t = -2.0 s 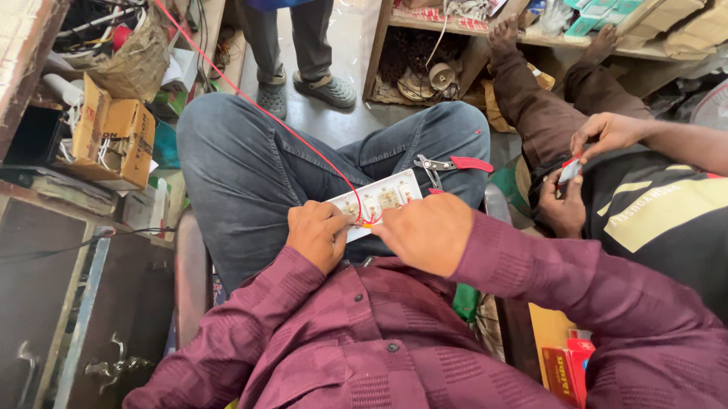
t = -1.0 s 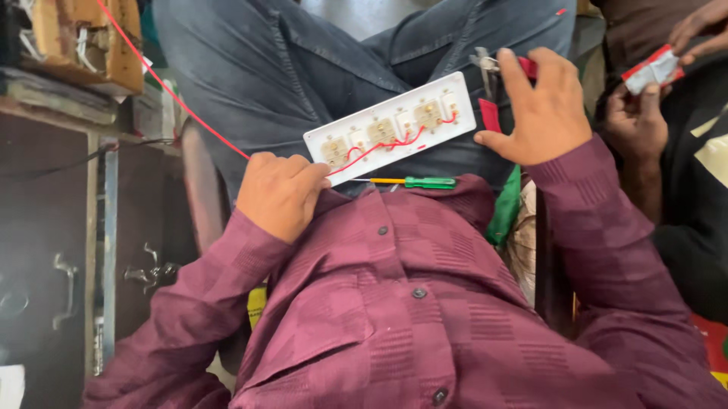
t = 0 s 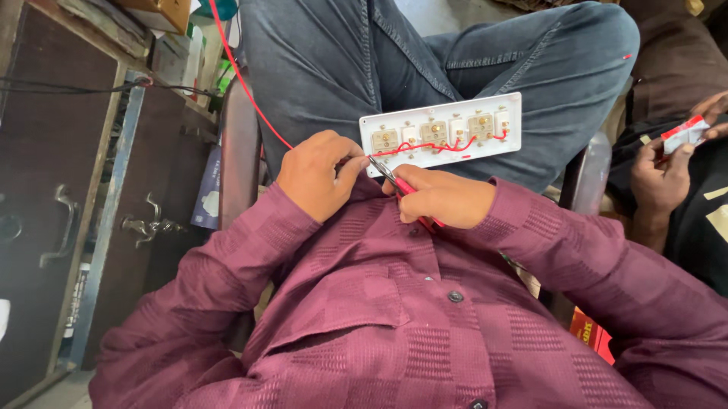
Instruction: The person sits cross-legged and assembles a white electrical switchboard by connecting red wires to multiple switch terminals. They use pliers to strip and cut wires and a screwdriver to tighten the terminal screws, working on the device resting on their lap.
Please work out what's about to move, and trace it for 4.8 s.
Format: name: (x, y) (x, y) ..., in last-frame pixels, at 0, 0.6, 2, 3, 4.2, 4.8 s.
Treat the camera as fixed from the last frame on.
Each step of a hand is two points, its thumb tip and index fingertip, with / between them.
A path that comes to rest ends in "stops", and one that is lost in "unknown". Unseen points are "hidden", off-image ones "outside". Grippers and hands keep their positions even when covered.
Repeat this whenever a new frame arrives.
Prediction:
red-handled wire stripper pliers: (405, 190) (463, 185) (426, 145) (472, 156) (484, 166) (453, 167)
long red wire: (248, 91) (230, 88) (311, 41) (353, 41) (350, 27) (350, 64)
left hand: (362, 161)/(358, 158) (318, 137)/(325, 129) (379, 136)/(391, 130) (420, 142)/(390, 138) (437, 137)/(441, 135) (411, 146)/(387, 137)
right hand: (405, 213)/(388, 199) (457, 207)/(428, 176) (432, 169)/(415, 108) (443, 194)/(438, 143) (474, 183)/(481, 135) (416, 187)/(438, 145)

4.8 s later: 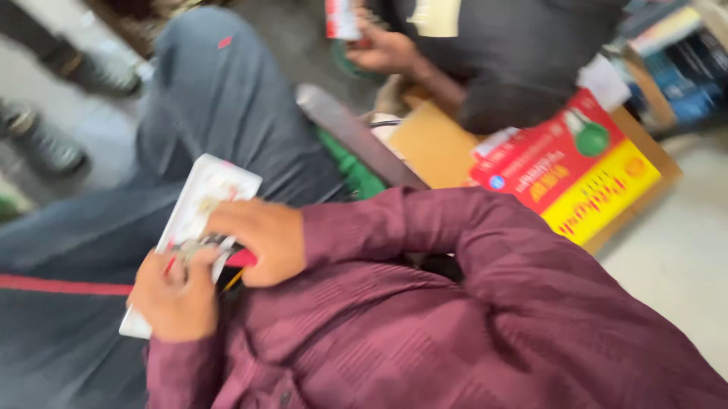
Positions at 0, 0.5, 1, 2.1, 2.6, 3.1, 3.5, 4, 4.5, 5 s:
red-handled wire stripper pliers: (225, 250) (239, 119) (236, 127) stops
long red wire: (68, 286) hidden hidden (187, 91) (253, 109) (208, 143) (174, 168) (140, 181) (78, 191) (37, 178)
left hand: (208, 248)/(186, 265) (179, 239)/(167, 260) (181, 234)/(165, 240) (154, 328)/(148, 329) (126, 357)/(119, 349) (124, 376)/(115, 367) (173, 349)/(166, 338) (177, 302)/(165, 293) (185, 293)/(174, 296) (193, 297)/(173, 283)
right hand: (244, 270)/(208, 238) (201, 181)/(177, 123) (164, 309)/(142, 299) (237, 200)/(222, 193) (263, 179)/(266, 167) (276, 188)/(280, 176) (217, 254)/(202, 248) (198, 267)/(190, 263) (199, 286)/(190, 278) (210, 272)/(204, 268)

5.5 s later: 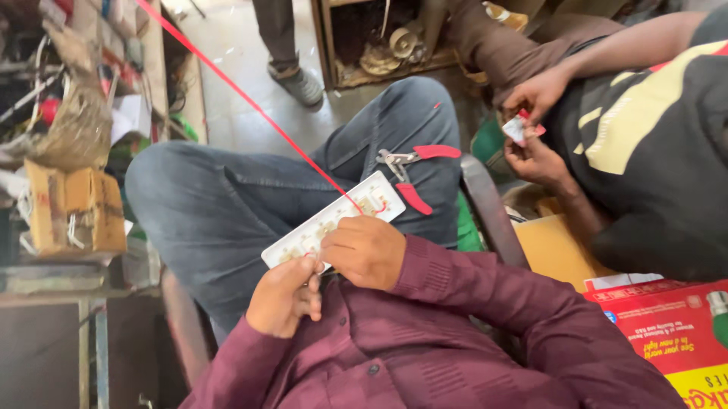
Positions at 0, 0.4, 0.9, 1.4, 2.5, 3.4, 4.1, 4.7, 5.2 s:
long red wire: (253, 105) (214, 73) (212, 74) (214, 80) (199, 73) (303, 185) (301, 191) (264, 169) (247, 161)
left hand: (320, 275)/(313, 257) (311, 263)/(309, 261) (310, 263)/(304, 255) (308, 267)/(304, 256) (305, 267)/(300, 265) (295, 281)/(291, 267) (297, 283)/(292, 270) (295, 278)/(288, 271) (293, 280)/(283, 280)
right hand: (333, 263)/(326, 257) (332, 260)/(330, 257) (327, 260)/(326, 256) (327, 261)/(326, 256) (323, 262)/(322, 257) (326, 267)/(324, 265) (316, 275)/(322, 271) (313, 277)/(312, 272) (311, 279)/(312, 278)

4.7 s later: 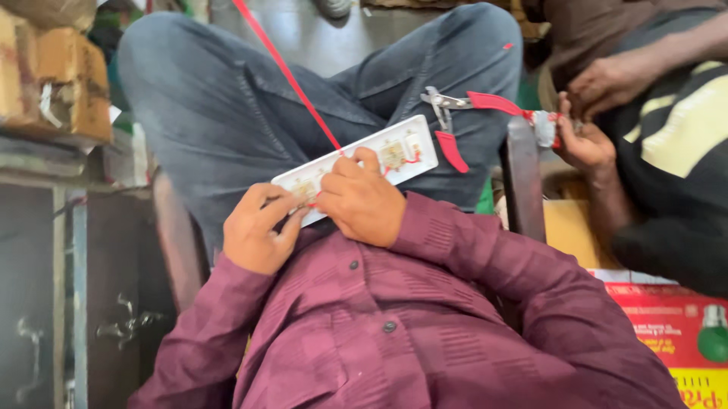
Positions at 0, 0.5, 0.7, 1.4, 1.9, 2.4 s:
long red wire: (291, 80) (272, 64) (261, 40) (284, 63) (295, 53) (300, 53)
right hand: (323, 213)/(323, 207) (321, 214)/(321, 213) (315, 214)/(318, 212) (320, 213)/(323, 206) (322, 200)/(324, 196) (324, 199)/(326, 193)

